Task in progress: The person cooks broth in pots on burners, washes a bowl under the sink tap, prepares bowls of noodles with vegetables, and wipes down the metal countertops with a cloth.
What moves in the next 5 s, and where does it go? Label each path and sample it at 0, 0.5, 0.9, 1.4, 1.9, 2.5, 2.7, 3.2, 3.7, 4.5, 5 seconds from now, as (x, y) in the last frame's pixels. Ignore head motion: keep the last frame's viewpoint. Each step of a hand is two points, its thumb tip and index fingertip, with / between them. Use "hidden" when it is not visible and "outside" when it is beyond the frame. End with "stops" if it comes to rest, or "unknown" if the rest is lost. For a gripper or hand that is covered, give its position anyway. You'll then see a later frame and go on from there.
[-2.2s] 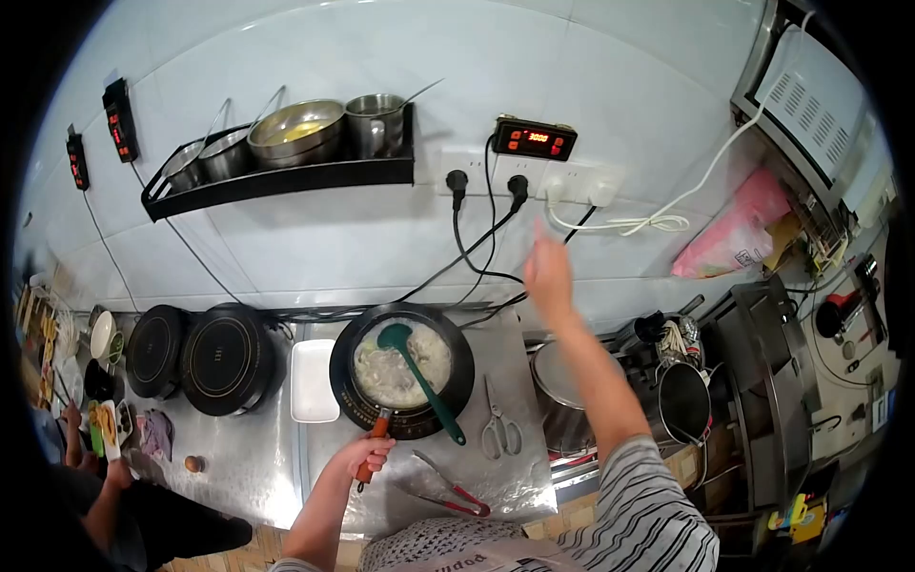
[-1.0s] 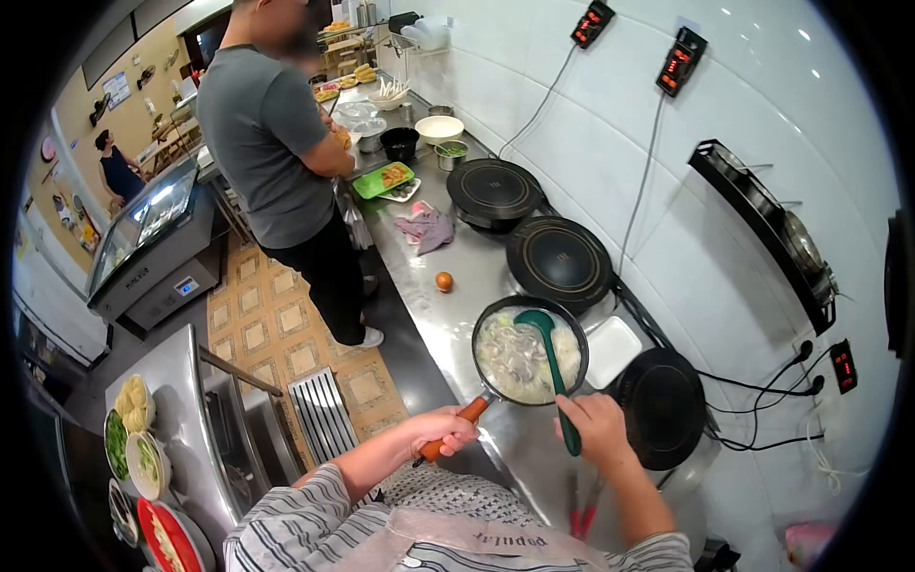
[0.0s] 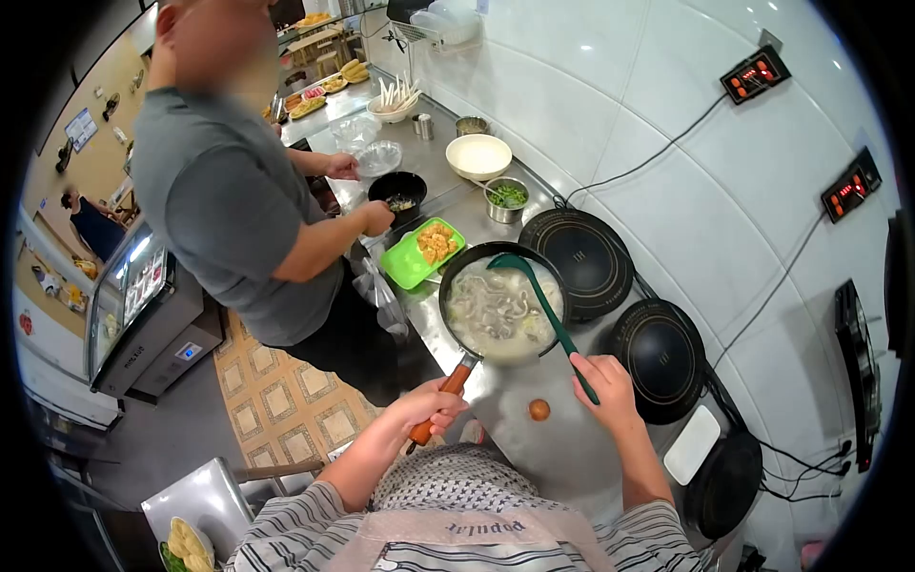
black pan with wooden handle: (502, 303) (428, 220) (372, 180) (355, 173) (356, 168) (351, 165) (350, 164) (351, 163) (361, 166) stops
green plastic ladle: (546, 309) (489, 246) (440, 229) (406, 229) (401, 224) (424, 192) (424, 194) (441, 191) (526, 347) (422, 208) (406, 225)
left hand: (466, 406)/(458, 395) (399, 304)/(395, 298) (343, 245)/(338, 239) (328, 225)/(325, 222) (331, 217)/(327, 215) stops
right hand: (578, 378)/(575, 357) (515, 265)/(503, 242) (415, 236)/(412, 223) (368, 222)/(370, 214) (367, 215)/(369, 207) (383, 184)/(380, 173) (383, 181)/(380, 172) (408, 166)/(408, 165) (463, 336)/(467, 329) (396, 211)/(389, 196) (372, 218)/(375, 208)

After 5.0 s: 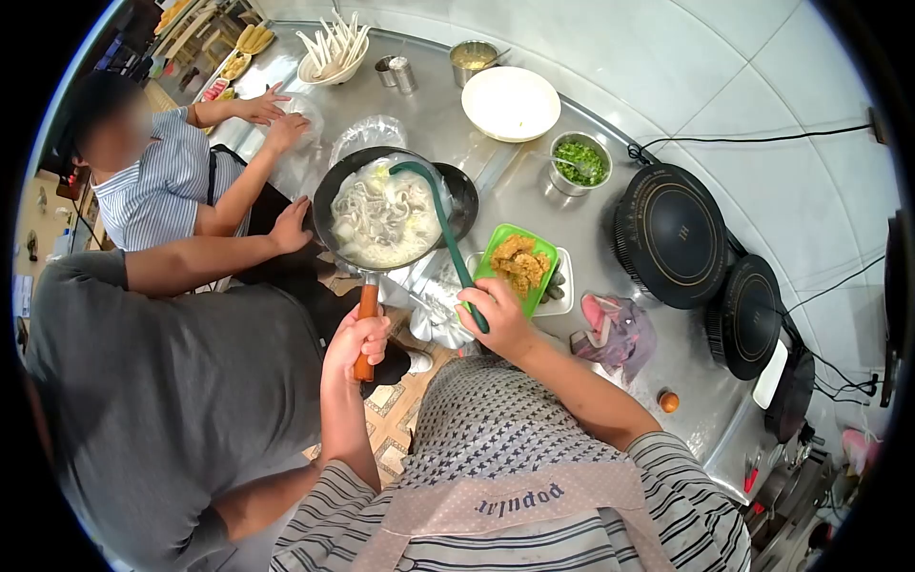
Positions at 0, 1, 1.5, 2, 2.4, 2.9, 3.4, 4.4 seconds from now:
black pan with wooden handle: (379, 209) (370, 214) (369, 212) (363, 207) (365, 204) (366, 199) (367, 192) (361, 188)
green plastic ladle: (446, 233) (425, 249) (418, 249) (413, 247) (413, 248) (411, 248) (410, 247) hidden
left hand: (386, 320)/(375, 316) (377, 316)/(370, 312) (377, 316)/(367, 315) (378, 315)/(365, 313) (378, 313)/(367, 308) (379, 313)/(368, 302) (377, 309)/(367, 301) (373, 311)/(358, 305)
right hand: (462, 307)/(465, 296) (433, 322)/(439, 312) (425, 328)/(431, 318) (423, 327)/(429, 321) (418, 329)/(425, 322) (415, 329)/(422, 325) (410, 330)/(418, 324) unknown

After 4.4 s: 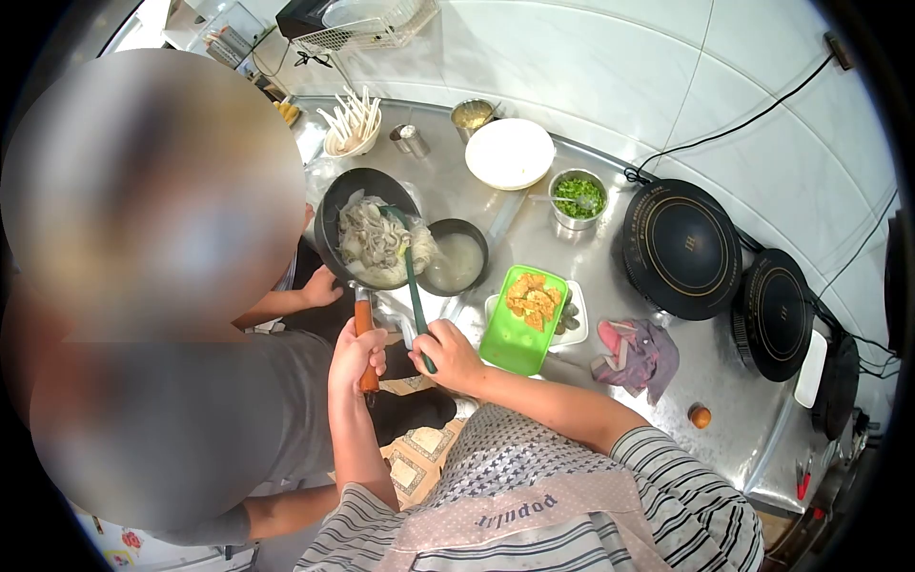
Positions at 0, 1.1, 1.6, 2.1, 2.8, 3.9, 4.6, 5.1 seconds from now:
black pan with wooden handle: (369, 229) (371, 227) (367, 265) (341, 265) (311, 221) (338, 183) (317, 192) (344, 187)
green plastic ladle: hidden (412, 281) (409, 273) (460, 213) (402, 198) (373, 185) (365, 206) (384, 201)
left hand: (383, 332)/(371, 327) (382, 329)/(370, 327) (381, 344)/(373, 348) (362, 349)/(361, 348) (341, 295)/(335, 291) (354, 267)/(346, 263) (344, 274)/(338, 269) (356, 266)/(350, 252)

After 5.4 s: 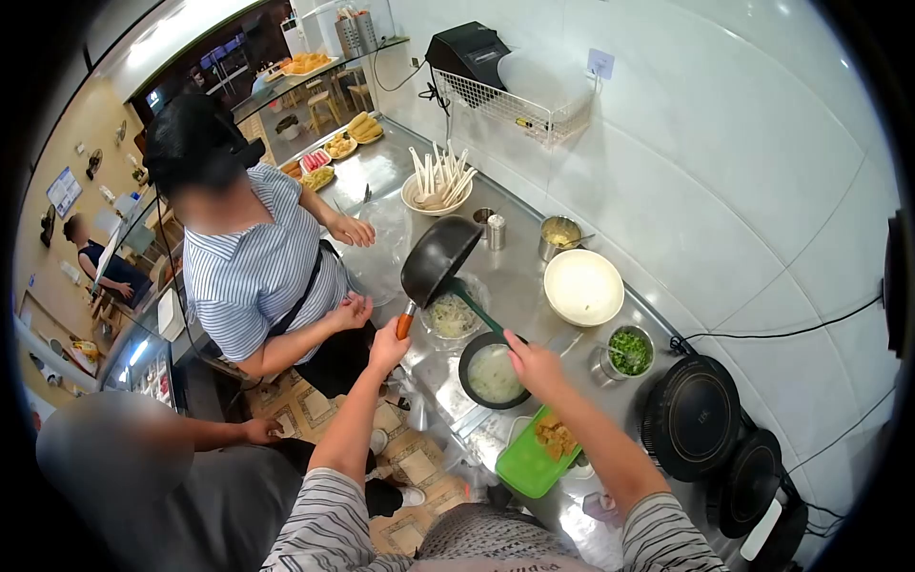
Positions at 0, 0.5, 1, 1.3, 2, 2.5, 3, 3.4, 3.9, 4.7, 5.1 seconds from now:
black pan with wooden handle: (440, 260) (448, 260) (459, 355) (496, 509) outside outside (789, 564) outside stops
green plastic ladle: (479, 310) (481, 300) (529, 432) (521, 558) outside hidden hidden hidden hidden hidden hidden
left hand: (407, 337)/(404, 320) (407, 339)/(403, 324) (449, 448)/(437, 456) outside outside outside outside unknown
right hand: (511, 353)/(508, 330) (504, 348)/(505, 324) (546, 458)/(537, 447) (566, 550)/(541, 559) outside outside unknown

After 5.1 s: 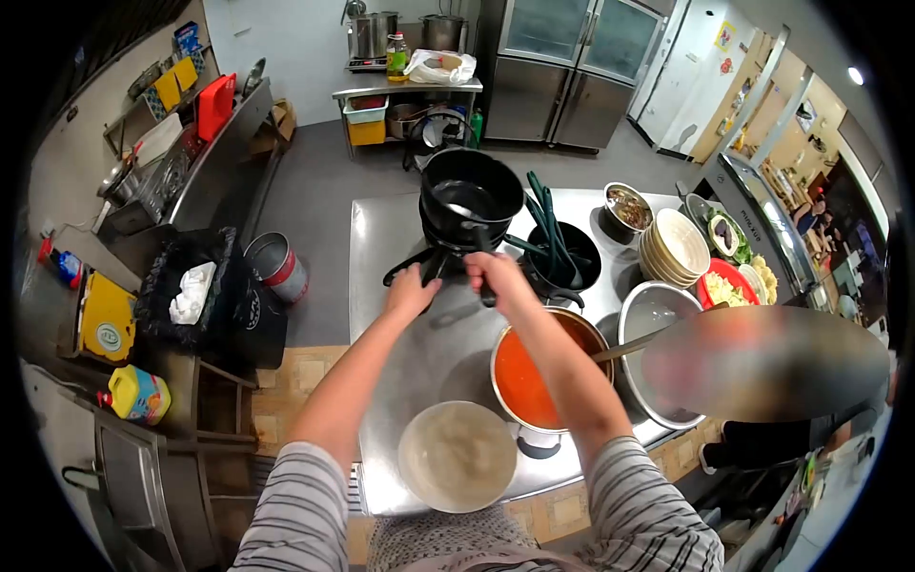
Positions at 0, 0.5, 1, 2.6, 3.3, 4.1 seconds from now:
black saucepan with black handle: (472, 193) (574, 251) (357, 373) (440, 347) stops
black saucepan with black handle: (455, 236) (425, 188) (236, 267) (263, 184) outside outside
green plastic ladle: hidden hidden hidden (568, 262) (306, 566) outside
left hand: (439, 284)/(420, 267) (423, 250)/(420, 248) (223, 350)/(219, 345) (241, 241)/(244, 241) (243, 483)/(251, 473) outside
right hand: (470, 255)/(474, 263) (538, 454)/(546, 456) (354, 486)/(361, 489) (598, 315)/(589, 305) (247, 544)/(251, 541) outside

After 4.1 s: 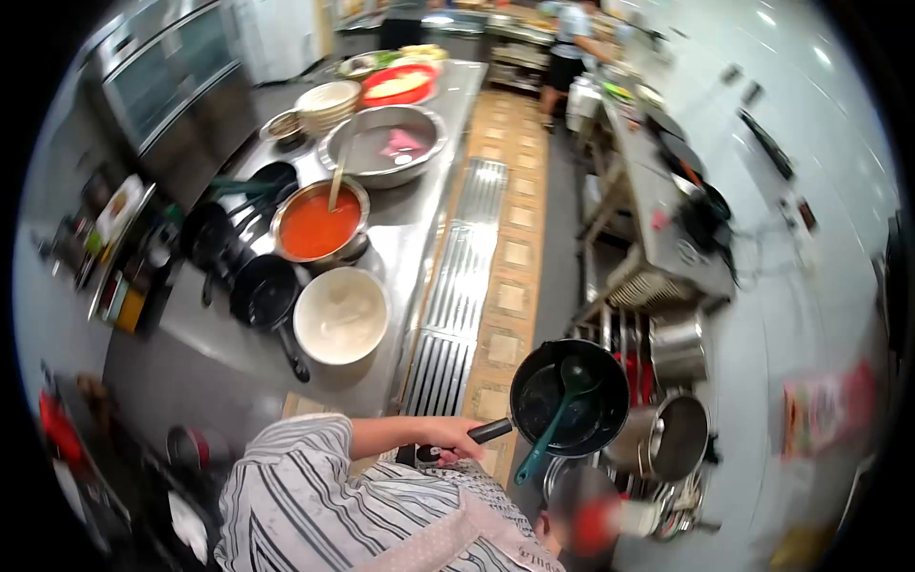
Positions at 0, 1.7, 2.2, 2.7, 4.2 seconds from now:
black saucepan with black handle: (569, 398) hidden (321, 290) (317, 296) (311, 273)
green plastic ladle: (558, 413) hidden (357, 291) (340, 296) (340, 273)
long metal ladle with wooden grip: (340, 174) hidden (367, 169) (389, 183) (365, 196)

